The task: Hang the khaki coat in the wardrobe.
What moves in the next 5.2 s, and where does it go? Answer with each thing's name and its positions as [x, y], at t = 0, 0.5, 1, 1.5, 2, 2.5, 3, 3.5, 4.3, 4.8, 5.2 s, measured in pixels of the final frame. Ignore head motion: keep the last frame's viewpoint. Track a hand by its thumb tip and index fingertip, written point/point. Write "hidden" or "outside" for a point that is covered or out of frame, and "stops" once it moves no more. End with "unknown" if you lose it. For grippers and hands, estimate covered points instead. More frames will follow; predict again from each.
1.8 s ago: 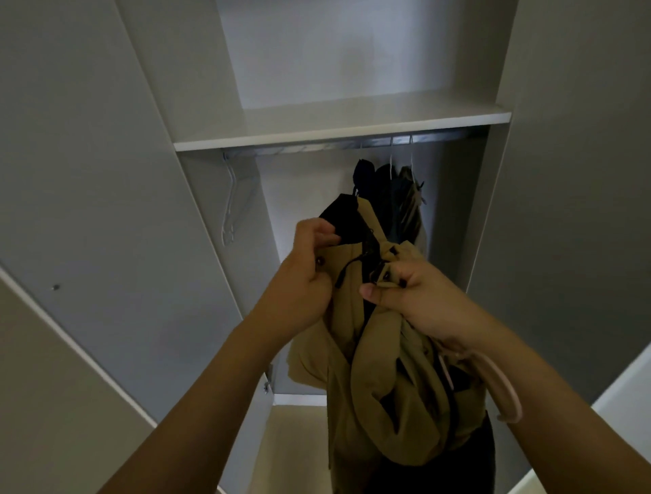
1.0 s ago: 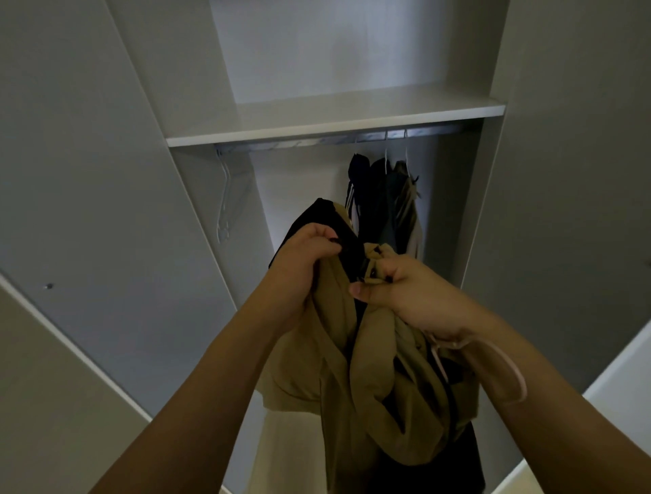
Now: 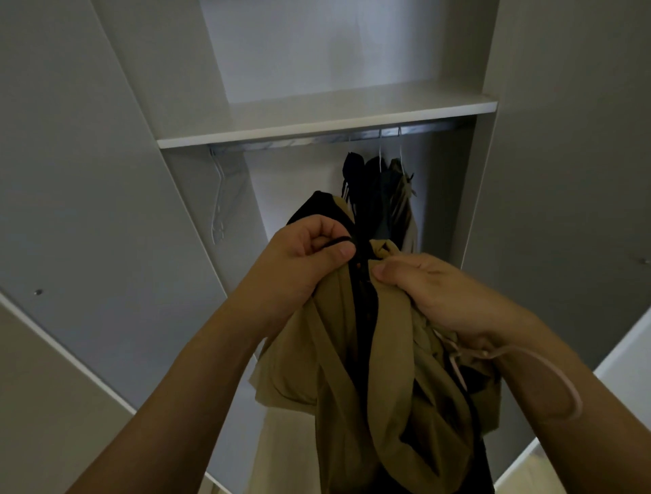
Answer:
khaki and black coat: [381, 367] [380, 371] [380, 364] [387, 353] [374, 336] [375, 333] [364, 341] [369, 348] [355, 313] [365, 298] [356, 303]
pink hanger: [476, 354] [479, 357] [466, 347] [432, 322] [427, 296] [451, 288] [434, 317] [434, 295] [401, 269] [415, 220] [409, 222]
left hand: [349, 248]/[355, 245] [353, 260]/[360, 256] [353, 263]/[363, 268] [365, 307]/[353, 319] [358, 269]/[357, 250] [292, 246]/[296, 256] [316, 244]/[318, 250] [307, 248]/[306, 250] [320, 267]/[317, 256] [328, 254]/[336, 259] [319, 269]/[312, 239]
right hand: [372, 265]/[369, 299] [376, 275]/[383, 305] [375, 262]/[368, 288] [369, 242]/[369, 263] [352, 227]/[344, 247] [366, 249]/[370, 251] [342, 277]/[361, 285] [351, 275]/[372, 283] [339, 232]/[350, 239] [361, 187]/[368, 196] [370, 188]/[378, 196]

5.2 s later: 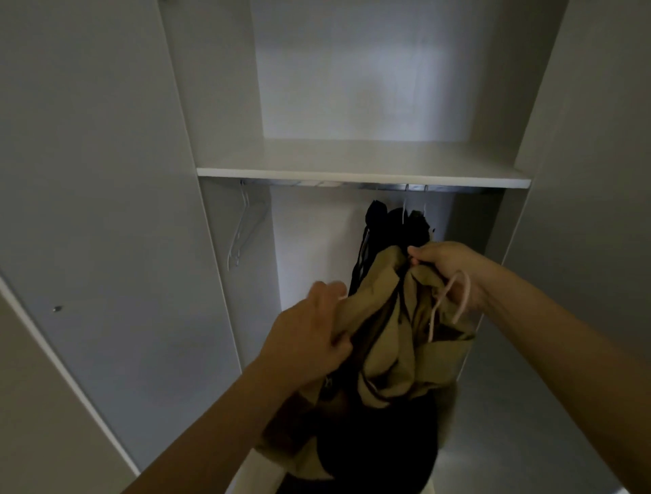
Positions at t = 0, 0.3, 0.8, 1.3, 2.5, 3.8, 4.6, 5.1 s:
khaki and black coat: [381, 372] [373, 363] [378, 363] [396, 354] [360, 351] [328, 328] [309, 349] [304, 341]
pink hanger: [444, 293] [425, 296] [436, 295] [456, 303] [457, 304] [444, 309] [378, 376] [395, 356]
left hand: [347, 329]/[344, 297] [324, 304]/[324, 303] [383, 296]/[356, 303] [352, 271]/[385, 255] [345, 271]/[335, 284] [267, 204]/[261, 222] [304, 207]/[295, 228] [286, 196]/[276, 212]
right hand: [405, 251]/[415, 263] [394, 243]/[397, 255] [385, 243]/[393, 259] [379, 253]/[393, 271] [370, 251]/[389, 256] [378, 243]/[366, 256] [311, 288]/[290, 279] [305, 272]/[297, 250]

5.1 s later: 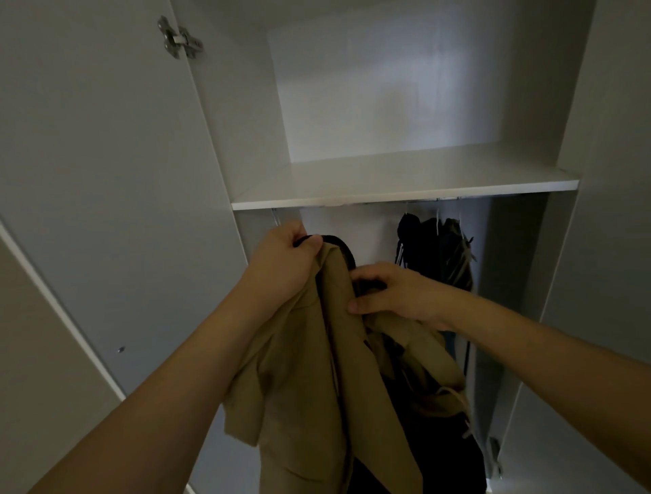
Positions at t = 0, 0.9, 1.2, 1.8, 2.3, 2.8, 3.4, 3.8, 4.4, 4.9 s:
khaki and black coat: [346, 377] [360, 387] [367, 385] [361, 387] [363, 389] [376, 394] [386, 392] [406, 363] [430, 371] [440, 410]
pink hanger: [442, 391] [483, 367] [468, 389] [439, 430] [459, 415] [478, 410] [462, 390] [450, 399] [407, 340] [395, 297]
left hand: [317, 232]/[308, 250] [314, 266]/[312, 279] [311, 257]/[310, 271] [341, 274]/[343, 283] [342, 287]/[341, 297] [351, 294]/[346, 301] [312, 299]/[319, 285] [448, 391]/[452, 390] [402, 319]/[415, 314] [431, 285]/[432, 317]
right hand: [341, 307]/[331, 283] [375, 313]/[379, 322] [385, 309]/[397, 314] [370, 307]/[358, 305] [362, 298]/[356, 307] [384, 307]/[391, 323] [384, 277]/[397, 286] [399, 266]/[412, 273] [423, 262]/[431, 267] [483, 275]/[485, 279]

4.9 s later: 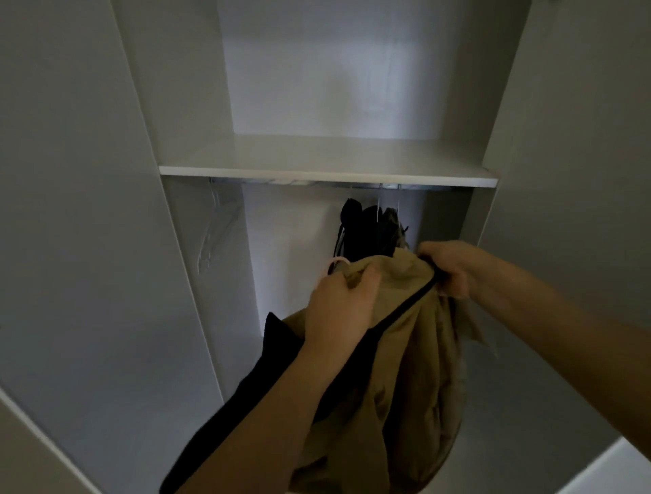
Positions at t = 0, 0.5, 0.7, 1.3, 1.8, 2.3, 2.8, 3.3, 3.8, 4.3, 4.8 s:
khaki and black coat: [366, 382] [374, 369] [363, 384] [338, 369] [335, 360] [336, 352] [374, 354] [363, 347] [353, 343] [369, 359] [364, 378]
pink hanger: [332, 273] [349, 229] [336, 236] [340, 256] [343, 239] [334, 229] [362, 249] [331, 222] [357, 226] [372, 266] [371, 257]
left hand: [367, 262]/[366, 294] [402, 213]/[362, 259] [358, 256]/[341, 261] [362, 271]/[354, 286] [364, 248]/[351, 264] [357, 235]/[349, 239] [383, 246]/[368, 254] [336, 234]/[342, 241] [408, 245]/[390, 263] [398, 278]/[374, 298] [406, 268]/[394, 293]
right hand: [414, 257]/[415, 260] [447, 279]/[449, 284] [456, 271]/[462, 275] [400, 231]/[406, 251] [411, 257]/[392, 238] [389, 258]/[376, 265] [411, 225]/[389, 230] [442, 230]/[444, 255] [446, 217]/[443, 238] [451, 217]/[453, 226] [404, 298]/[410, 306]

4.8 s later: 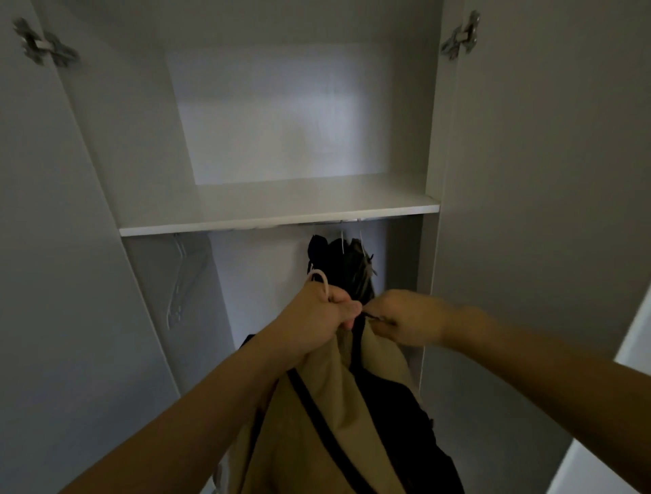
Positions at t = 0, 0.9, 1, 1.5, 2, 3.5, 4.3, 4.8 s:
khaki and black coat: [336, 413] [314, 405] [307, 410] [282, 409] [257, 395] [342, 382] [346, 377] [252, 417]
pink hanger: [327, 294] [248, 286] [253, 272] [262, 254] [241, 210] [322, 238] [304, 248] [209, 311]
left hand: [360, 300]/[350, 325] [293, 284]/[277, 311] [296, 274]/[279, 300] [275, 243]/[265, 272] [262, 189]/[266, 250] [301, 346]/[301, 305] [251, 258]/[251, 245] [214, 323]/[216, 326]
right hand: [366, 327]/[372, 334] [353, 318]/[338, 313] [345, 331]/[313, 308] [328, 371]/[315, 364] [289, 358]/[282, 266] [352, 235]/[352, 253] [331, 274]/[327, 277] [330, 282]/[331, 296]

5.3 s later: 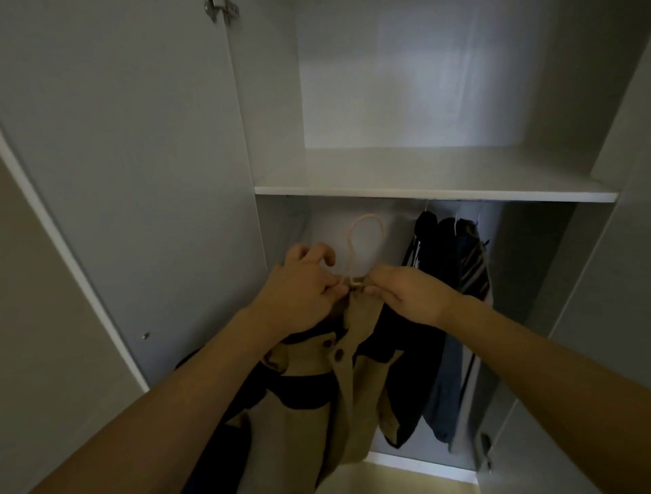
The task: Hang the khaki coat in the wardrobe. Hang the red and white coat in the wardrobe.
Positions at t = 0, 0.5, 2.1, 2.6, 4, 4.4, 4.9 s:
khaki and black coat: [315, 387] [323, 367] [395, 275] [413, 288] hidden hidden hidden
pink hanger: [352, 273] [321, 263] [392, 206] [410, 219] hidden hidden hidden
left hand: [345, 283]/[338, 293] [284, 354]/[284, 334] [382, 238]/[383, 241] [409, 255]/[403, 251] unknown
right hand: [367, 289]/[369, 295] [367, 247]/[365, 268] [410, 213]/[398, 225] [413, 224]/[408, 227] unknown

